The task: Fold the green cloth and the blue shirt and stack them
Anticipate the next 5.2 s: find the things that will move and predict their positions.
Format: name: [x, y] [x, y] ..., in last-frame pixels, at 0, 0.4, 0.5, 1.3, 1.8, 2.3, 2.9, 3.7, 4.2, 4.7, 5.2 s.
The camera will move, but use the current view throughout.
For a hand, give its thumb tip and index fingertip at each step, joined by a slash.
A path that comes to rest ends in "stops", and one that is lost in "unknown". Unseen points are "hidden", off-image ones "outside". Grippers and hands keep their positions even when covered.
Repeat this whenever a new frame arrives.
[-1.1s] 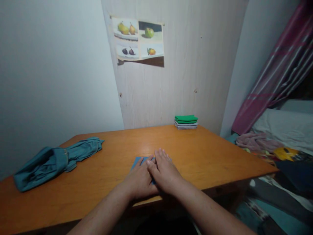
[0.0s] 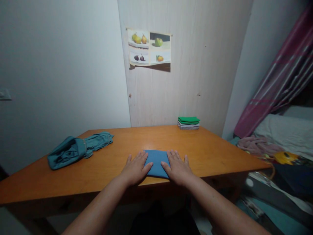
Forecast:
folded blue shirt: [156, 164] [159, 163] [159, 162] [158, 163] [157, 163] [158, 163] [158, 162] [160, 158] [166, 153] [170, 170] [179, 170]
left hand: [152, 164]/[149, 154] [157, 167]/[157, 158] [162, 171]/[162, 159] [154, 175]/[159, 162] [138, 170]/[144, 160] [144, 175]/[147, 160] [157, 178]/[160, 162] [157, 167]/[158, 159] [161, 152]/[159, 152] [169, 160]/[168, 158] [162, 176]/[161, 162]
right hand: [162, 162]/[168, 152] [182, 163]/[182, 157] [185, 168]/[183, 161] [174, 175]/[167, 168] [176, 172]/[169, 166] [177, 181]/[169, 170] [175, 176]/[170, 170] [174, 160]/[174, 160] [175, 162]/[181, 137] [181, 149]/[176, 151] [191, 152]/[185, 154]

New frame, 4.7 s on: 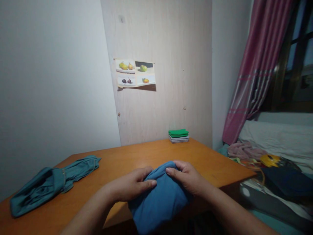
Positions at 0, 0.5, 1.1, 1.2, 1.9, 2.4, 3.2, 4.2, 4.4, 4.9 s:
folded blue shirt: [159, 196] [169, 195] [170, 207] [168, 210] [156, 209] [153, 190] [185, 211] [170, 201] [168, 200] [173, 187]
left hand: [158, 184]/[158, 182] [150, 206]/[150, 187] [152, 202]/[149, 197] [158, 208]/[158, 197] [148, 195]/[152, 194] [153, 181]/[151, 184] [171, 212]/[172, 217] [165, 179]/[171, 182] [164, 172]/[168, 177] [161, 161]/[159, 167]
right hand: [168, 170]/[165, 173] [179, 172]/[174, 174] [179, 177]/[175, 182] [178, 180]/[174, 186] [185, 208]/[171, 192] [181, 175]/[182, 182] [186, 199]/[181, 196] [181, 197]/[173, 186] [180, 202]/[169, 191] [182, 190]/[175, 182]

